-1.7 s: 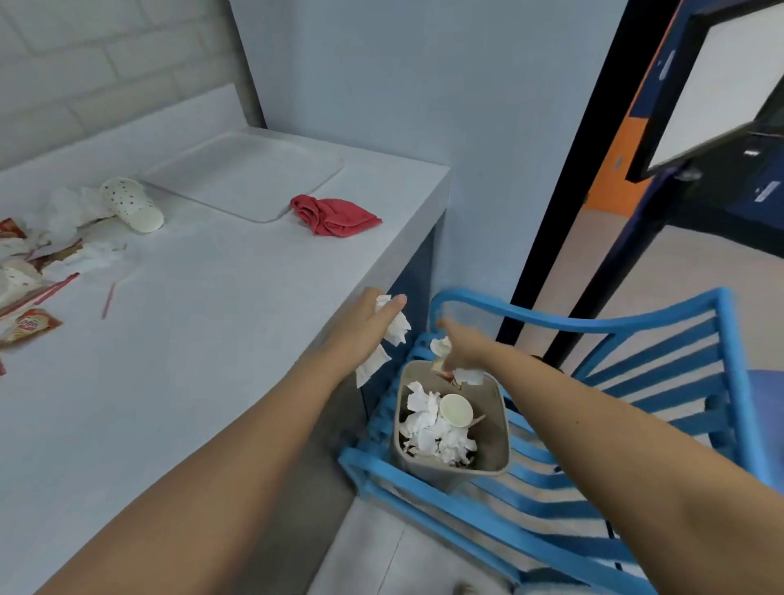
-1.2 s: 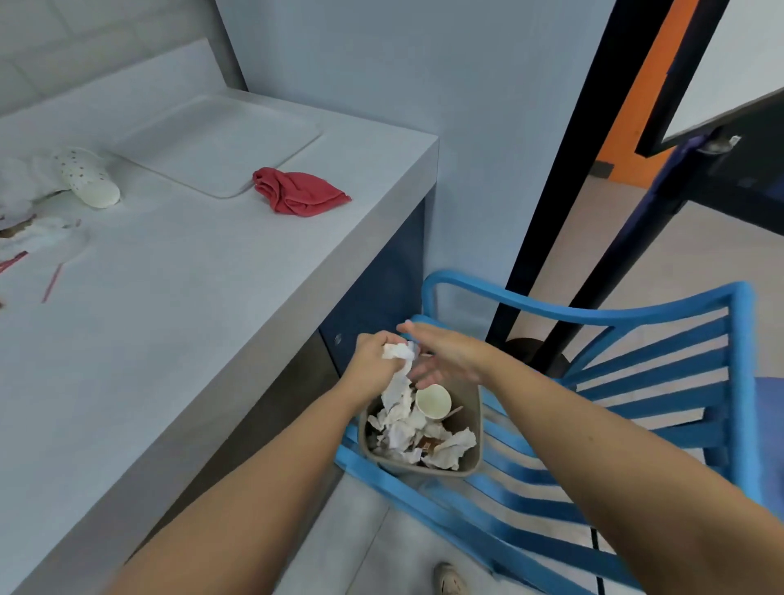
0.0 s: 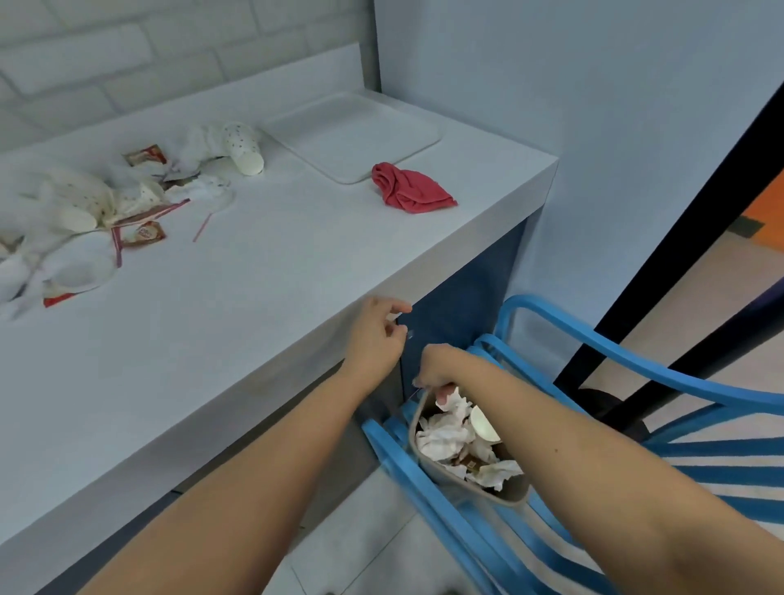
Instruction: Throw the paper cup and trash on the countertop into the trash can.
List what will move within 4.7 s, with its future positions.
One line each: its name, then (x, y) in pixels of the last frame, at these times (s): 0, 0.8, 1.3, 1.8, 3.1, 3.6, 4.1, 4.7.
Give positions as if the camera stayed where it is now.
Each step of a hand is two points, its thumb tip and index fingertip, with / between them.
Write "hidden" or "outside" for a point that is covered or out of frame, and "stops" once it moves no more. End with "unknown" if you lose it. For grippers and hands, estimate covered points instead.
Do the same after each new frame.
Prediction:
tissue bunched with red straws: hidden outside outside outside outside outside (34, 310) (370, 331)
red straw and white plastic fork: hidden outside outside outside outside outside (51, 327) (412, 298)
left hand: (399, 325)/(410, 308) (81, 296)/(88, 285) outside outside outside outside outside/(5, 310) (369, 309)/(383, 326)
right hand: (419, 383)/(432, 390) (148, 299)/(167, 301) (20, 326)/(39, 328) outside outside outside (63, 326)/(74, 339) (412, 304)/(411, 313)

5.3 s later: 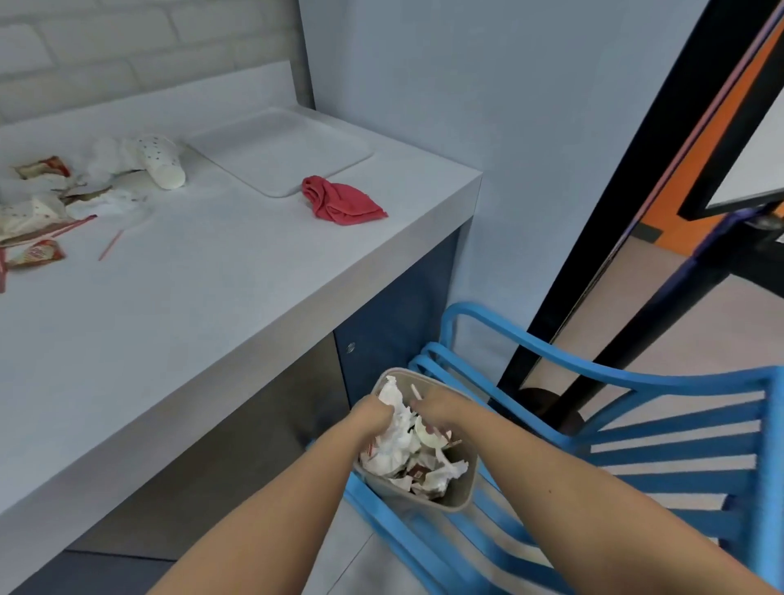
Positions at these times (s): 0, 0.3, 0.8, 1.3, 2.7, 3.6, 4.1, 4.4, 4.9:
red straw and white plastic fork: (423, 411) (413, 475) (413, 475) hidden hidden hidden hidden hidden hidden
polka-dot paper cup: outside outside outside outside outside outside outside outside (301, 282)
polka-dot paper cup: outside outside outside outside outside outside outside (132, 259) (382, 299)
left hand: (389, 410)/(387, 419) (378, 409)/(374, 419) (306, 335)/(311, 362) outside outside outside outside outside (248, 248)/(264, 249)
right hand: (423, 412)/(420, 425) (408, 409)/(402, 410) (321, 371)/(321, 371) (29, 363)/(42, 371) outside outside outside (93, 299)/(99, 241) (369, 331)/(369, 294)

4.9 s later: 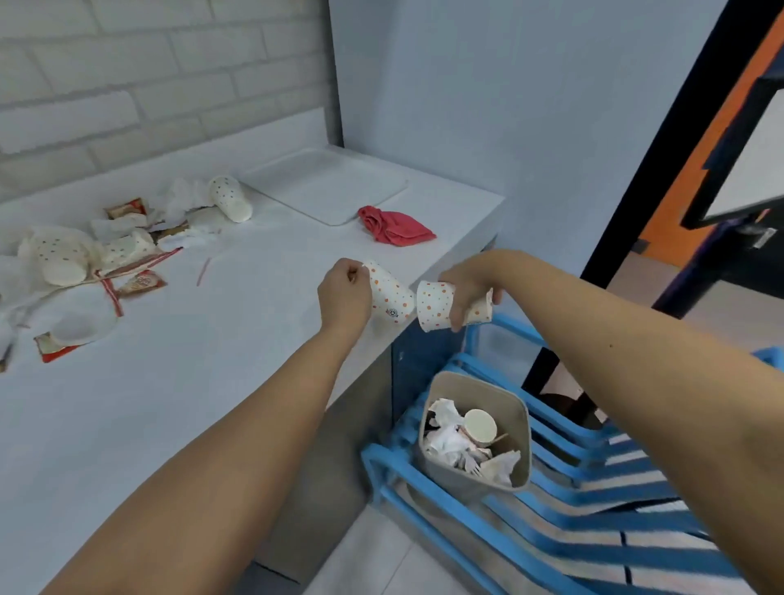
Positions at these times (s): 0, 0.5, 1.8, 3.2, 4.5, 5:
polka-dot paper cup: (387, 293) (501, 328) (489, 412) hidden hidden hidden
polka-dot paper cup: (451, 305) (531, 347) (497, 414) hidden hidden hidden
plastic lid with sauce packet: (74, 325) hidden hidden hidden (59, 347) (69, 348)
left hand: (356, 266)/(363, 267) (458, 309)/(462, 308) (443, 355)/(445, 335) (75, 351)/(79, 344) (2, 377)/outside outside
right hand: (454, 329)/(442, 301) (498, 363)/(489, 341) (488, 439)/(481, 429) (153, 318)/(158, 308) (53, 370)/(59, 321) (52, 378)/(64, 330)

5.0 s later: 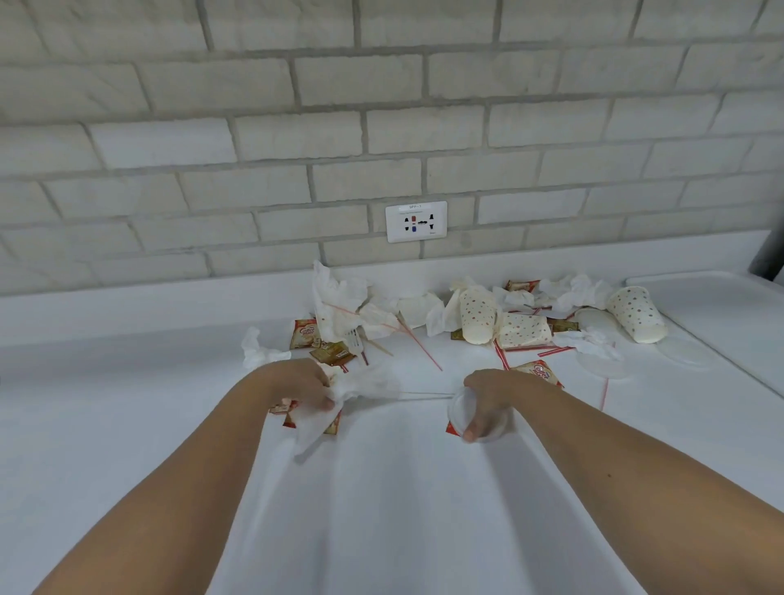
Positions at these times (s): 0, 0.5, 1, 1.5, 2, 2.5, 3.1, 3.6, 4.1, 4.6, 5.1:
tissue bunched with sauce packets: (326, 400) (328, 421) (378, 370) (660, 408) outside outside outside outside outside outside hidden
plastic lid with sauce packet: (473, 412) (442, 418) (472, 421) (779, 467) outside outside outside outside outside hidden hidden
left hand: (336, 399)/(329, 386) (329, 432)/(327, 410) (373, 379)/(373, 367) (660, 416)/(651, 383) outside outside outside outside outside (661, 470)/(635, 432) (388, 387)/(396, 372)
right hand: (459, 439)/(466, 388) (425, 430)/(426, 410) (455, 420)/(446, 406) (728, 447)/(714, 430) outside outside outside outside outside outside (506, 422)/(511, 414)

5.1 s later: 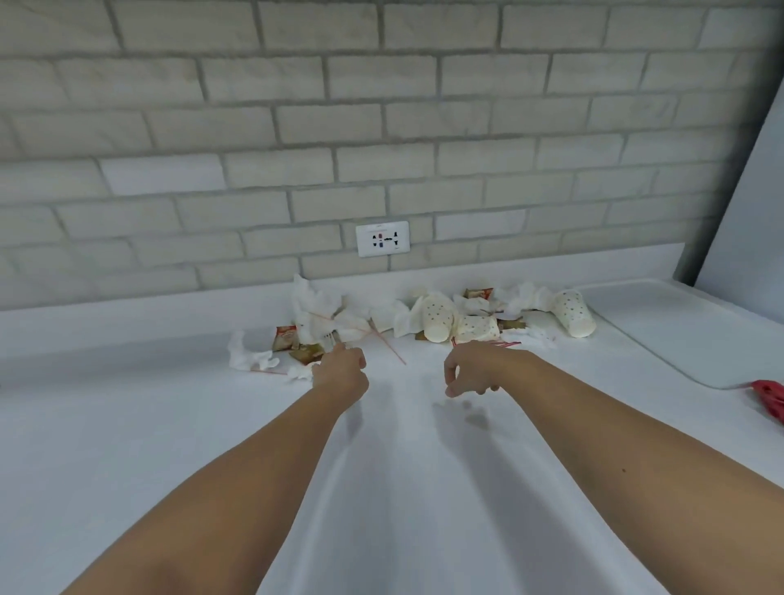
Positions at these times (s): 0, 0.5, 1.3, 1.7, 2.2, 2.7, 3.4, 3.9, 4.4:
crumpled tissues with thin straw: (288, 369) (288, 369) (321, 364) (322, 374) (312, 357) (264, 355) (324, 355) (500, 361) outside
red straws and white plastic utensil: (338, 358) (338, 358) (337, 353) (336, 350) (349, 364) (354, 368) (361, 374) (560, 402) outside
left hand: (352, 371)/(361, 360) (242, 359)/(250, 338) (331, 378)/(317, 367) (309, 383)/(309, 380) (309, 373)/(310, 374) (268, 360)/(275, 358) (327, 363)/(332, 360) (508, 368)/(508, 366) outside
right hand: (445, 390)/(452, 387) (367, 362)/(368, 369) (338, 354)/(339, 357) (347, 357)/(345, 362) (359, 366)/(359, 365) (327, 367)/(326, 362) (383, 382)/(380, 384) (555, 395)/(570, 405) outside

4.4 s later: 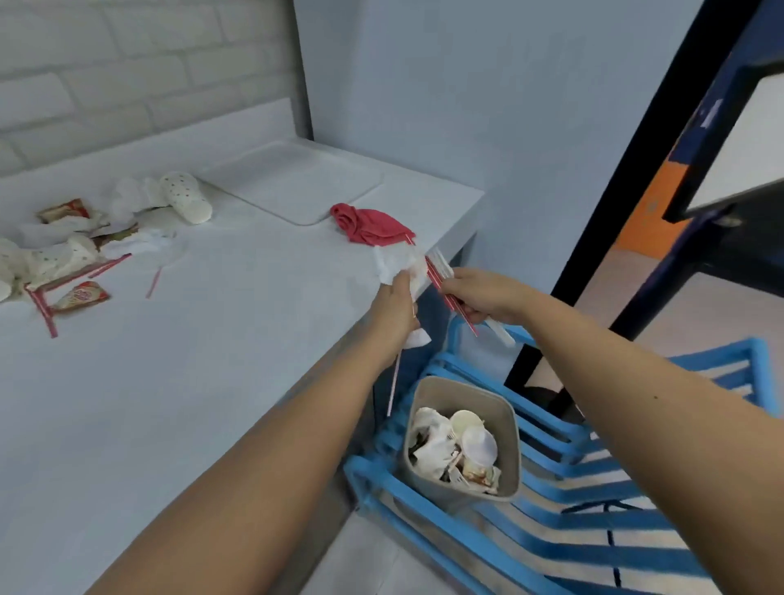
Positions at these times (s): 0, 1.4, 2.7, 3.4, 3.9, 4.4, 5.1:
crumpled tissues with thin straw: (401, 288) (453, 446) hidden hidden hidden hidden hidden
red straws and white plastic utensil: (458, 301) (480, 467) hidden hidden hidden hidden hidden
left hand: (403, 271)/(425, 284) (459, 385)/(449, 374) outside outside outside outside outside
right hand: (444, 291)/(451, 294) (476, 444)/(473, 445) (71, 338)/(87, 337) outside outside outside outside

